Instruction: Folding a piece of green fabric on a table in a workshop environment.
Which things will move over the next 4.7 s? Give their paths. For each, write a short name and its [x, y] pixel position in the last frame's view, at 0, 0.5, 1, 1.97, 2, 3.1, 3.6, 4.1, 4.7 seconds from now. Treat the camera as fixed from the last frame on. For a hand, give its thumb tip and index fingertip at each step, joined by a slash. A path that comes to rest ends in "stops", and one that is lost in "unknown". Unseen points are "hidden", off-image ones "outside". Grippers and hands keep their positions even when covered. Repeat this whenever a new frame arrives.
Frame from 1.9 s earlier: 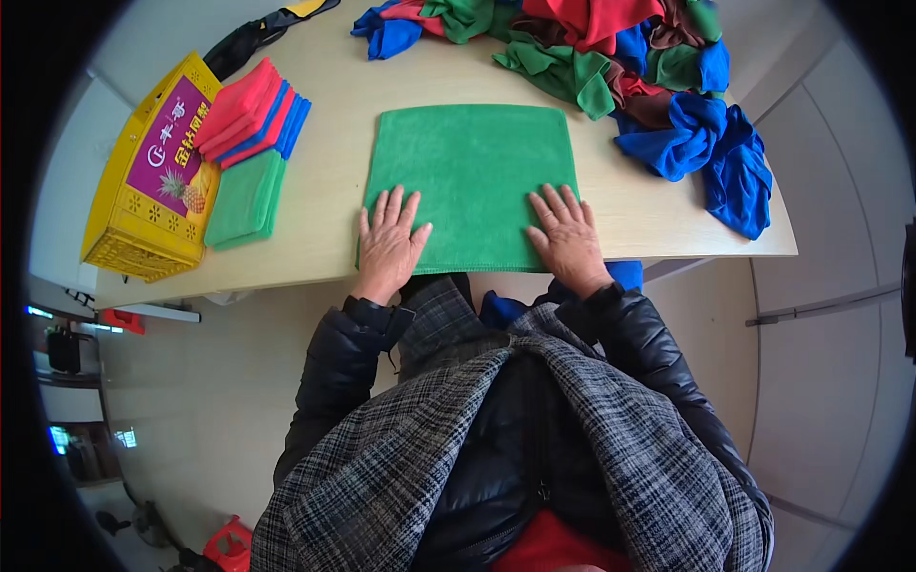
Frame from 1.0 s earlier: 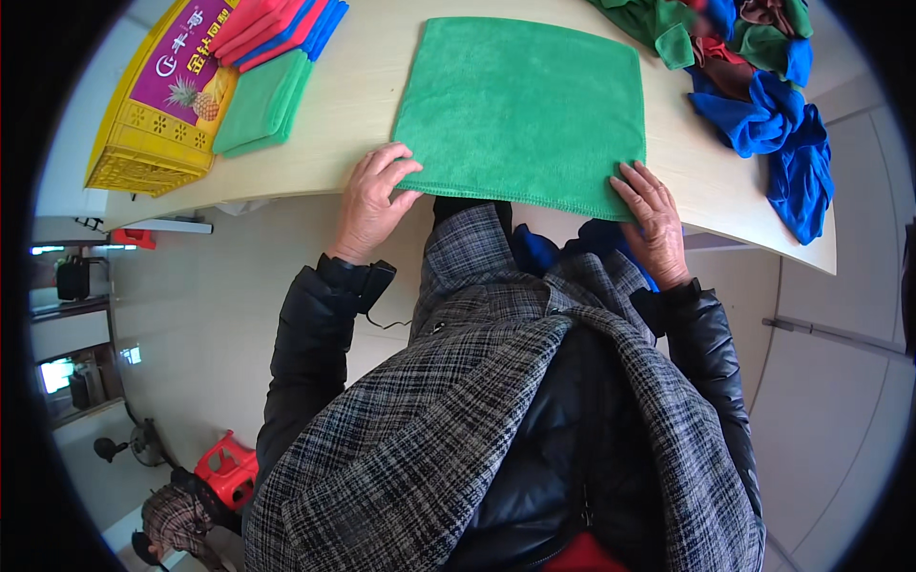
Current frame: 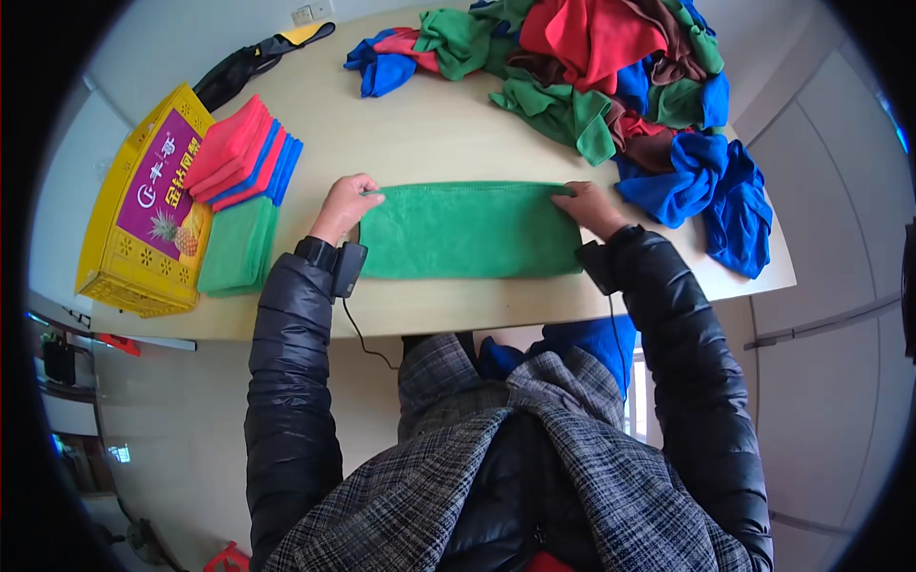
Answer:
left hand: [382, 199]/[377, 196] [374, 224]/[361, 201] [373, 249]/[354, 225] [374, 256]/[360, 228] [375, 256]/[361, 228] [374, 256]/[360, 229] [374, 255]/[359, 228] [373, 259]/[356, 232] [474, 264]/[467, 228]
right hand: [552, 201]/[557, 205] [569, 211]/[576, 210] [566, 241]/[573, 219] [578, 247]/[583, 226] [578, 247]/[584, 227] [538, 246]/[545, 219] [524, 233]/[542, 199] [518, 252]/[531, 215] unknown

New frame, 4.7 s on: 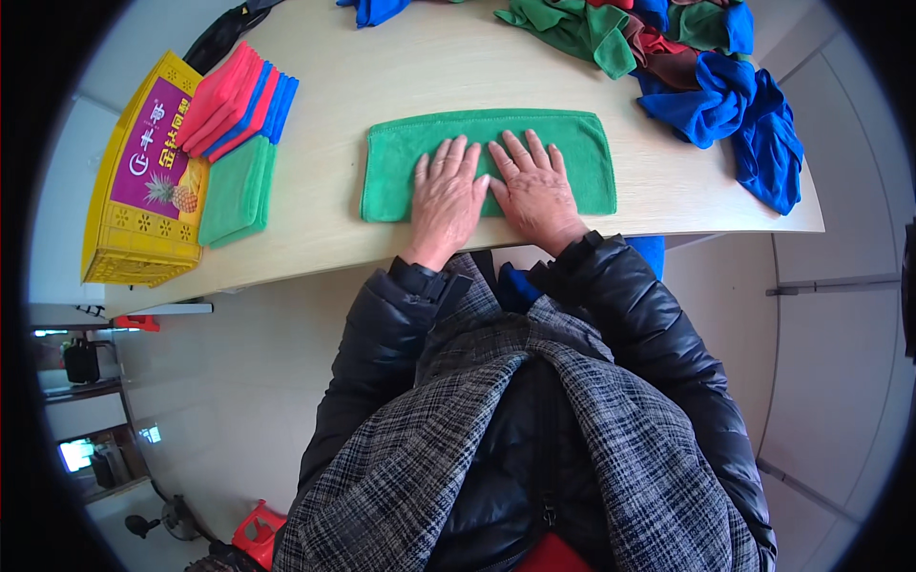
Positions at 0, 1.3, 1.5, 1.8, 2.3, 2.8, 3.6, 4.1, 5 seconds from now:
green microfiber cloth: [488, 163] [475, 168] [461, 173] [489, 154] [530, 154] [532, 159] [510, 161] [517, 164] [520, 162]
left hand: [488, 177]/[479, 140] [367, 167]/[377, 156] [355, 148]/[371, 137] [442, 95]/[448, 98] [561, 130]/[543, 139] [492, 162]/[478, 145] [512, 218]/[476, 143] [484, 160]/[469, 118] [524, 210]/[509, 156]

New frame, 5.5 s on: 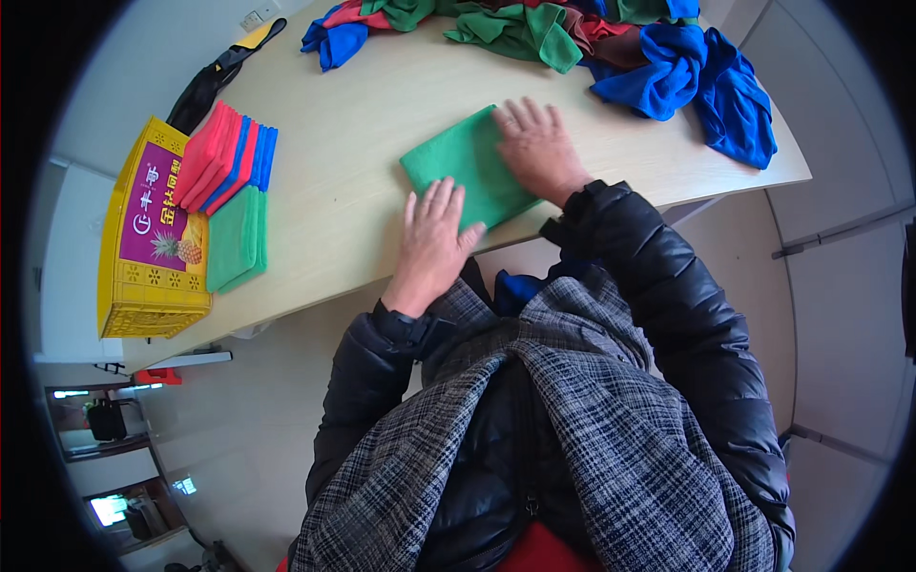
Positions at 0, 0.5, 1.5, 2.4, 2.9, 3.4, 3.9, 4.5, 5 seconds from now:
green microfiber cloth: [477, 172] [477, 172] [477, 172] [478, 176] [479, 181] [480, 180] [478, 187] [443, 214] [417, 249]
left hand: [481, 231]/[454, 185] [465, 190]/[433, 153] [475, 232]/[446, 186] [453, 192]/[427, 158] [457, 210]/[422, 177] [484, 228]/[452, 184] [462, 206]/[433, 167] [413, 275]/[433, 266] [405, 264]/[421, 251]
right hand: [498, 147]/[499, 111] [468, 152]/[468, 121] [517, 154]/[517, 118] [476, 172]/[478, 137] [472, 179]/[471, 142] [467, 181]/[464, 143] [464, 187]/[459, 151] [450, 211]/[437, 173] unknown

